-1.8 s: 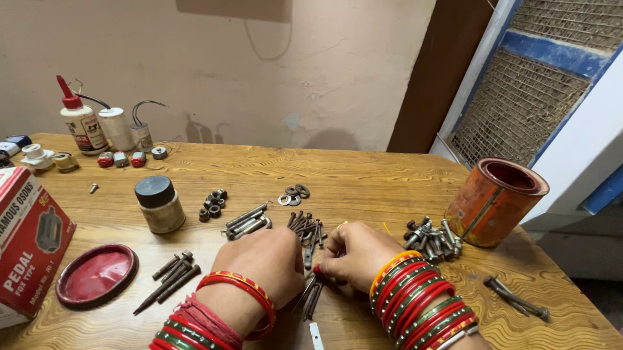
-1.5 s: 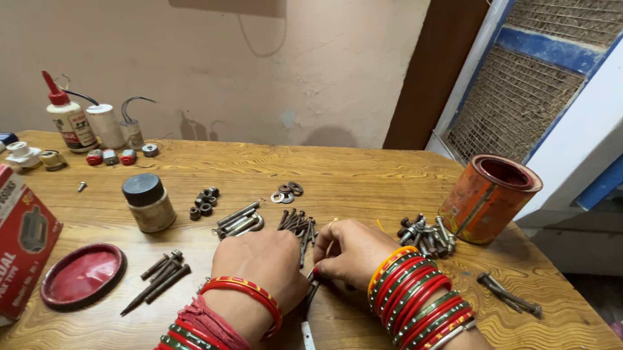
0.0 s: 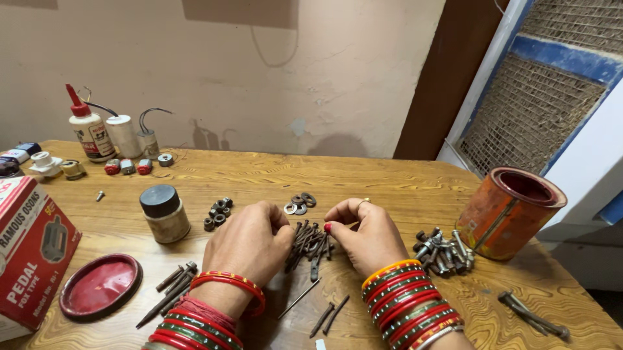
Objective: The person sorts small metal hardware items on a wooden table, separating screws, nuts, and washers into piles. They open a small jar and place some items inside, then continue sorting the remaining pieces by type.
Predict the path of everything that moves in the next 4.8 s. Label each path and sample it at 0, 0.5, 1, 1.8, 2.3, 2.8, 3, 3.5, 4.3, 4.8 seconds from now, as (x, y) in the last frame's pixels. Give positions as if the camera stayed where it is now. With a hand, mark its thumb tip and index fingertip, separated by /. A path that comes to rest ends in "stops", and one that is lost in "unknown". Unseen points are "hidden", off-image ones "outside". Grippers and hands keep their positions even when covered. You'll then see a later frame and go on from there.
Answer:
long thin nail: (299, 298) (310, 288) (290, 304) (315, 232) hidden hidden hidden hidden hidden hidden
pair of dark nails: (329, 317) (329, 317) (329, 317) (329, 317) (329, 317) (342, 308) (343, 307) (332, 276) (317, 238) (316, 240)
left hand: (285, 229)/(281, 233) (293, 298)/(282, 290) (308, 274)/(285, 278) (311, 246)/(288, 255) (311, 232)/(297, 236) (330, 322)/(312, 308) (329, 319)/(312, 306) (335, 307)/(313, 301) (309, 233)/(295, 234) (305, 228)/(294, 228)
right hand: (328, 224)/(329, 222) (328, 224)/(329, 221) (339, 218)/(338, 215) (342, 224)/(340, 221) (339, 230)/(338, 227) (334, 231)/(332, 231) stops

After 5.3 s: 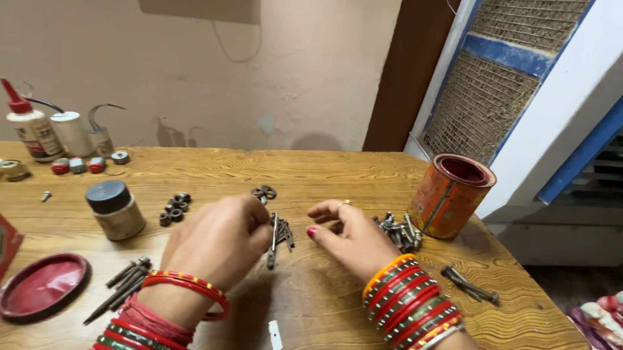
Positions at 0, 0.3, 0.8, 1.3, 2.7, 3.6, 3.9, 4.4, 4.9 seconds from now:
bunch of long steel bolts: (470, 286) (470, 286) (470, 286) (470, 286) (457, 272) (455, 269) (439, 250) (320, 262) (297, 245)
small flat metal plate: (274, 334) (272, 315) (269, 284) (266, 257) hidden hidden hidden hidden hidden
left hand: (267, 230)/(261, 227) (278, 332)/(269, 306) (273, 282)/(258, 280) (258, 245)/(261, 239) (323, 219)/(314, 212) (322, 216)/(312, 209) (327, 213)/(320, 202) (310, 241)/(310, 232) (258, 222)/(270, 211)
right hand: (310, 232)/(310, 220) (307, 249)/(304, 240) (311, 234)/(311, 231) (306, 229)/(308, 229) (456, 284)/(463, 267) (457, 275)/(465, 267) (427, 251)/(422, 245) (320, 254)/(316, 253) (305, 235)/(298, 232)

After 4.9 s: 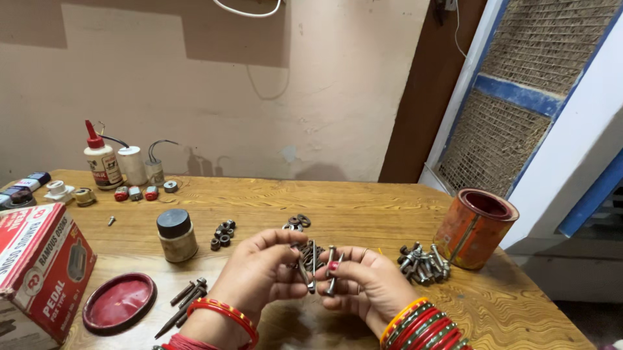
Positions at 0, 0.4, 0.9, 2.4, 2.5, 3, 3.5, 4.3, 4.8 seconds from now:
bunch of long steel bolts: (329, 271) (338, 248) (278, 248) (286, 251) (287, 251) (281, 256) (279, 259) (263, 250) (295, 248)
bunch of long rusty bolts: (185, 301) (185, 301) (185, 301) (185, 301) (185, 301) (202, 297) (202, 297) (255, 253) (302, 252)
left hand: (292, 249)/(302, 240) (208, 222)/(201, 197) (287, 266)/(267, 230) (189, 268)/(182, 259) (187, 287)/(178, 279) (194, 312)/(179, 302) (197, 308)/(181, 301) (255, 262)/(243, 252) (233, 262)/(223, 251)
right hand: (334, 262)/(326, 260) (348, 240)/(339, 239) (298, 216)/(270, 227) (302, 221)/(284, 234) (302, 221)/(285, 233) (302, 222)/(278, 237) (299, 224)/(273, 240) (278, 235)/(249, 250) (321, 224)/(293, 231)

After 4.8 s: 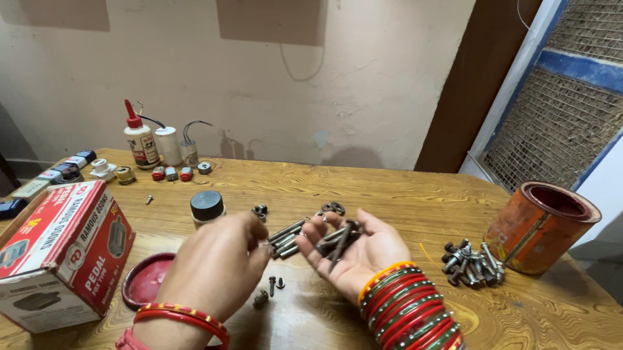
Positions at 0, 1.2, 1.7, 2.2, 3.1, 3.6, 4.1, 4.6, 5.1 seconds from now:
bunch of long steel bolts: (334, 236) (338, 241) (347, 238) (357, 235) (347, 227) (292, 256) (302, 238) stops
bunch of long rusty bolts: (342, 241) (345, 248) (354, 245) (364, 242) (357, 235) (303, 258) (324, 238) (341, 235) (348, 235)
short dark screw: (272, 286) (272, 286) (271, 282) (259, 279) hidden hidden hidden hidden hidden
left hand: (271, 247)/(260, 234) (264, 281)/(269, 270) (271, 289)/(278, 273) (253, 282)/(260, 272) (293, 219)/(308, 224) (275, 227)/(305, 228) (286, 209)/(321, 208) (291, 210)/(323, 209) (292, 205)/(317, 210)
right hand: (360, 212)/(332, 218) (368, 213)/(338, 221) (376, 210)/(348, 219) (389, 208)/(362, 215) (377, 202)/(351, 204) (293, 214)/(283, 216) (320, 203)/(317, 190) (518, 186)/(603, 169) (513, 210)/(564, 190)

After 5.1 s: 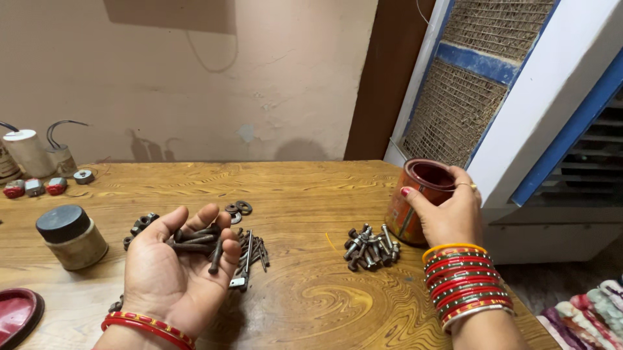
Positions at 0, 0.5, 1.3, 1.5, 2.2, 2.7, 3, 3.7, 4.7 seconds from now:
orange tin can: (422, 202) (302, 239) hidden hidden hidden hidden (249, 313) (204, 335) (209, 333)
bunch of long steel bolts: (195, 241) (164, 237) hidden hidden hidden hidden hidden hidden hidden
bunch of long rusty bolts: (201, 242) (169, 239) hidden hidden hidden hidden hidden hidden hidden
left hand: (180, 211)/(209, 213) (151, 207)/(161, 222) (254, 265)/(234, 258) (254, 273)/(237, 261) (247, 272)/(231, 259) (251, 259)/(226, 254) (242, 258)/(225, 251) (229, 279)/(231, 282) (200, 315)/(220, 298)
right hand: (407, 190)/(446, 167) (307, 237)/(326, 158) outside/(211, 260) outside/(226, 244) outside/(220, 239) outside/(218, 246) outside/(220, 242) outside/(204, 253) outside/(197, 259)

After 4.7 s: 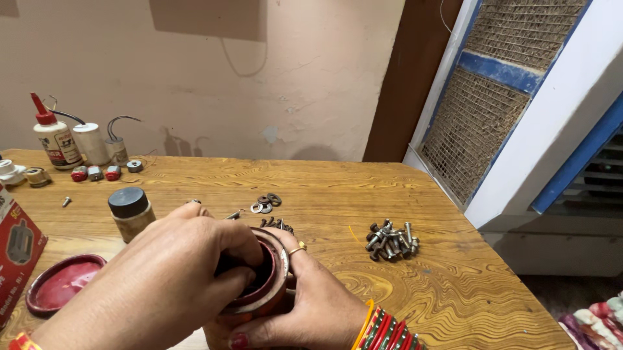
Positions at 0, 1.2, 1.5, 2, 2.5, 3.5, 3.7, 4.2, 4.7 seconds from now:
orange tin can: (251, 297) (350, 188) (346, 192) stops
small beige jar: (133, 218) (133, 218) (133, 218) (133, 218) (133, 218) (133, 218) (133, 218) (126, 207) (245, 235)
black jar lid: (128, 201) (128, 201) (128, 201) (128, 201) (128, 201) (128, 201) (128, 201) (122, 193) (238, 221)
left hand: (242, 282)/(257, 271) (229, 192)/(225, 186) (223, 197)/(219, 191) (202, 208)/(204, 200) (172, 239)/(185, 228) (153, 218)/(158, 222) (99, 164)/(99, 159) (139, 202)/(113, 175) (261, 228)/(241, 199)
right hand: (237, 342)/(239, 236) (327, 190)/(363, 157) (326, 191)/(363, 163) (329, 183)/(380, 146) (262, 223)/(257, 205) (270, 219)/(264, 203) (270, 219)/(264, 200) (263, 222)/(261, 198) (228, 257)/(239, 214)

